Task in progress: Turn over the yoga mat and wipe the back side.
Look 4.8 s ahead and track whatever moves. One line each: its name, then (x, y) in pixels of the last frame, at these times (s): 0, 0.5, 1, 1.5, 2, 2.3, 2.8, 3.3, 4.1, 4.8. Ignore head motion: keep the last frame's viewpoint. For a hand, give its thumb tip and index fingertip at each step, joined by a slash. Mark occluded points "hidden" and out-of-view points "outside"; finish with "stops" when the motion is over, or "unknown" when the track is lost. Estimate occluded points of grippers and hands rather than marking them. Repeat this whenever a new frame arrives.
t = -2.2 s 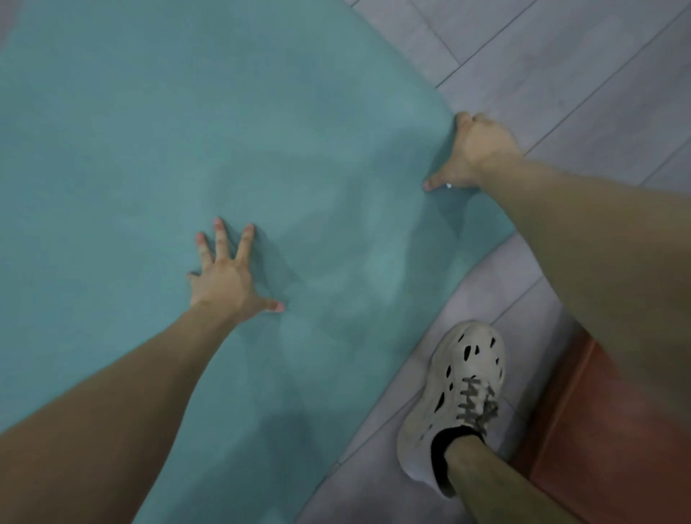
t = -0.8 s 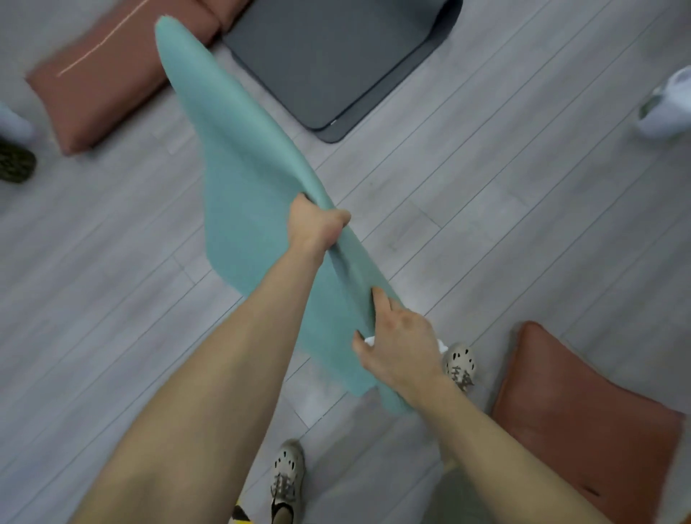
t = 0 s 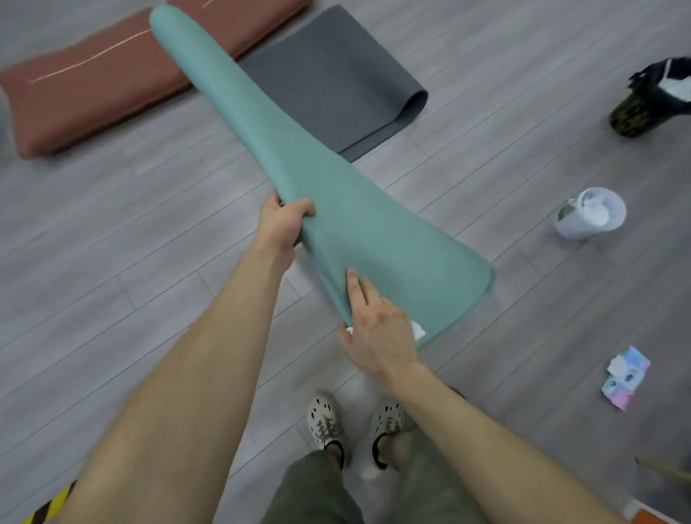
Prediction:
teal yoga mat: (340, 205) (341, 262) (347, 300) (357, 325) (397, 380) (392, 374) (400, 376) (403, 379) (400, 371) (407, 381)
white wet wipe: (413, 331) (365, 354) (374, 339) (342, 340) (397, 374) (389, 373) (391, 377) (390, 380) (392, 378) (391, 374)
left hand: (313, 214)/(307, 193) (322, 331)/(299, 324) (307, 374)/(289, 376) (309, 377)/(288, 373) (363, 407)/(357, 389) (354, 409)/(355, 391) (347, 419)/(352, 403) (362, 418)/(352, 411) (366, 412)/(358, 398) (363, 412)/(363, 411)
right hand: (345, 333)/(357, 275) (359, 354)/(350, 334) (384, 338)/(378, 339) (351, 340)/(341, 337) (401, 373)/(397, 368) (395, 376)/(388, 368) (392, 379)/(388, 372) (392, 376)/(399, 377) (395, 374)/(399, 373) (401, 376)/(394, 370)

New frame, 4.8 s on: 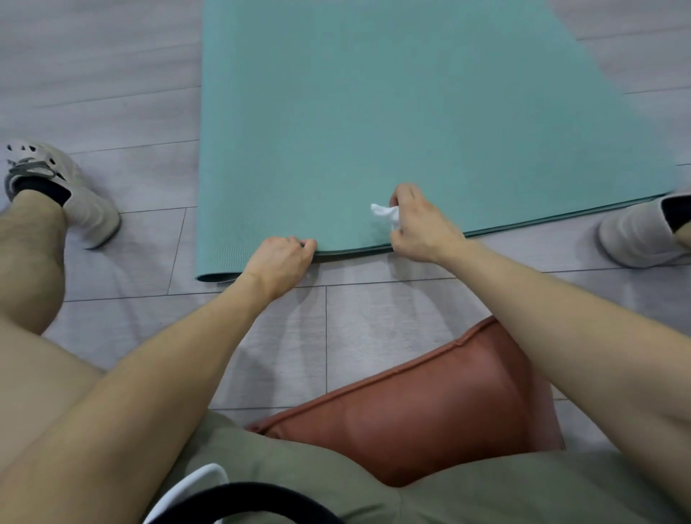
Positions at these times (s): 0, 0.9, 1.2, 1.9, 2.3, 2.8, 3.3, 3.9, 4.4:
teal yoga mat: (405, 103) (400, 134) (400, 134) (400, 134) (366, 118) (344, 125) (369, 128) (389, 135) (385, 125)
white wet wipe: (387, 213) (336, 237) (340, 231) (331, 245) (290, 201) (293, 192) (340, 220) (345, 253) (261, 195)
left hand: (294, 253)/(296, 254) (317, 226)/(319, 230) (319, 207)/(317, 228) (258, 225)/(251, 206) (250, 249)/(230, 222) (234, 235)/(224, 204) (236, 246)/(224, 211) (249, 280)/(236, 229) (220, 199)/(234, 168)
right hand: (403, 228)/(396, 210) (345, 235)/(352, 207) (359, 224)/(360, 216) (337, 240)/(341, 236) (304, 210)/(301, 209) (306, 199)/(300, 195) (352, 231)/(347, 225) (363, 263)/(349, 257) (282, 199)/(266, 197)

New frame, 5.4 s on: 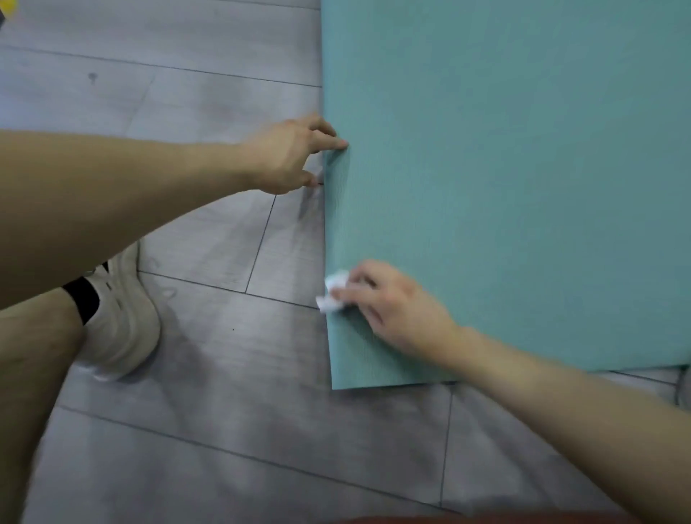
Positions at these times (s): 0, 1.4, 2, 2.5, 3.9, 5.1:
teal yoga mat: (529, 140) (528, 139) (531, 144) (545, 147) (620, 151) (590, 106)
white wet wipe: (335, 292) (322, 269) (330, 331) (349, 249) (546, 287) (397, 224)
left hand: (316, 182)/(344, 142) (329, 181)/(340, 161) (335, 190)/(341, 162) (335, 200)/(342, 155) (353, 278)/(333, 239) (338, 197)/(340, 184)
right hand: (356, 290)/(332, 288) (338, 275)/(315, 269) (350, 335)/(322, 330) (364, 263)/(348, 252) (570, 312)/(552, 297) (416, 230)/(394, 233)

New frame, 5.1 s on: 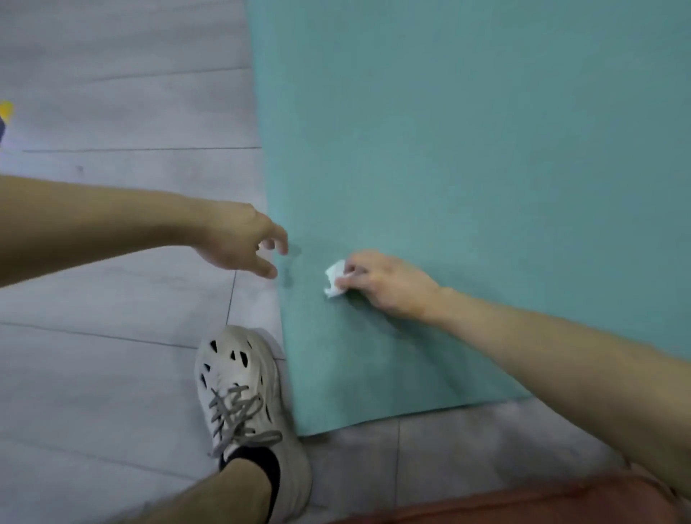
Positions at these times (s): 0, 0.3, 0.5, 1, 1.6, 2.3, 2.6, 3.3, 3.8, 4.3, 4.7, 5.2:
teal yoga mat: (497, 151) (466, 156) (468, 160) (466, 169) (459, 165) (450, 180) (447, 185) (467, 174) (479, 195) (488, 197) (477, 186) (463, 185)
white wet wipe: (339, 278) (350, 190) (324, 301) (325, 282) (319, 277) (286, 243) (273, 162) (344, 169) (353, 136) (379, 171) (377, 188) (329, 148)
left hand: (274, 272)/(282, 252) (288, 223)/(273, 190) (278, 187)/(270, 189) (283, 187)/(267, 157) (274, 168)/(271, 124) (273, 145)/(272, 136) (267, 137)/(272, 137) (292, 182)/(268, 132) (305, 222)/(281, 171) (298, 178)/(275, 135) (296, 180)/(274, 126) (269, 129)/(271, 118)
right hand: (355, 282)/(339, 285) (359, 202)/(348, 196) (342, 303)/(322, 304) (341, 291)/(322, 284) (334, 287)/(310, 279) (301, 242)/(282, 242) (285, 173)/(270, 167) (355, 184)/(340, 177) (362, 147)/(355, 147) (354, 201)/(363, 172) (356, 222)/(359, 198) (310, 177)/(314, 157)

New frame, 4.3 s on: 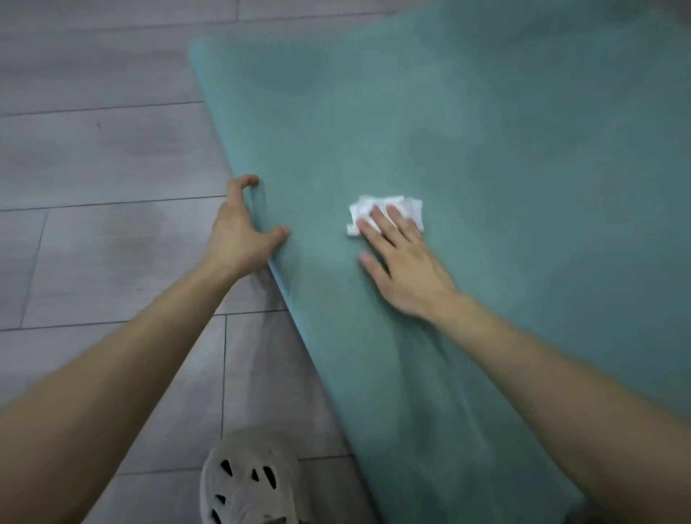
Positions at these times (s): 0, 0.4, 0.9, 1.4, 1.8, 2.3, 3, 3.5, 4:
teal yoga mat: (497, 232) (487, 224) (474, 224) (460, 220) (460, 218) (443, 216) stops
white wet wipe: (385, 215) (386, 235) (323, 194) (272, 186) (266, 200) (259, 146) (240, 129) (228, 101) (224, 98)
left hand: (292, 230)/(258, 182) (291, 233)/(255, 172) (247, 174)/(248, 162) (218, 160)/(240, 141) (212, 171)/(241, 143) (238, 197)/(246, 158) (274, 157)/(253, 132) (260, 131)/(245, 111) (251, 127)/(237, 107)
right hand: (362, 251)/(364, 216) (368, 275)/(365, 245) (306, 227)/(304, 203) (251, 218)/(250, 196) (242, 237)/(240, 209) (296, 186)/(267, 165) (319, 195)/(328, 156) (313, 196)/(318, 157) (292, 181)/(298, 145)

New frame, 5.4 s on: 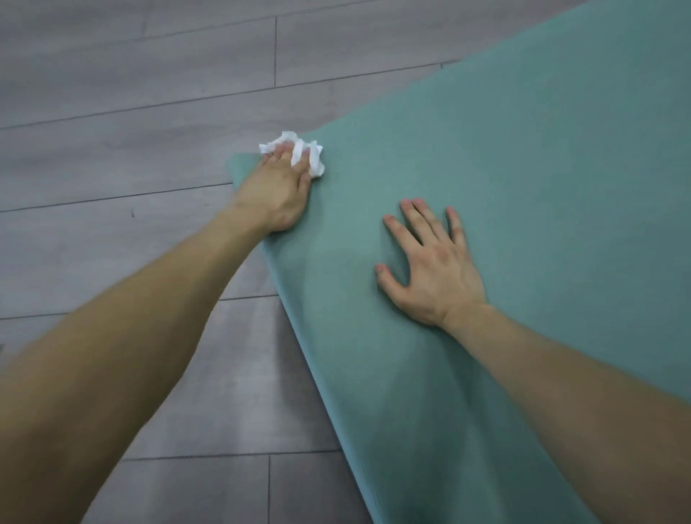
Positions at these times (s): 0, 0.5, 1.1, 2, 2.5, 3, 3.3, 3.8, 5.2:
white wet wipe: (296, 153) (331, 154) (325, 132) (399, 177) (425, 228) (409, 328) (313, 197) (296, 197) (455, 263)
left hand: (310, 173)/(309, 145) (344, 174)/(335, 142) (334, 141)/(340, 118) (397, 194)/(405, 163) (417, 245)/(435, 218) (397, 354)/(420, 318) (328, 214)/(332, 185) (318, 217)/(311, 189) (442, 287)/(468, 266)
right hand: (381, 264)/(396, 213) (395, 255)/(407, 212) (393, 255)/(407, 211) (460, 250)/(493, 207) (482, 246)/(484, 209) (460, 249)/(473, 210) (431, 272)/(433, 222) (443, 254)/(437, 223) (517, 257)/(514, 221)

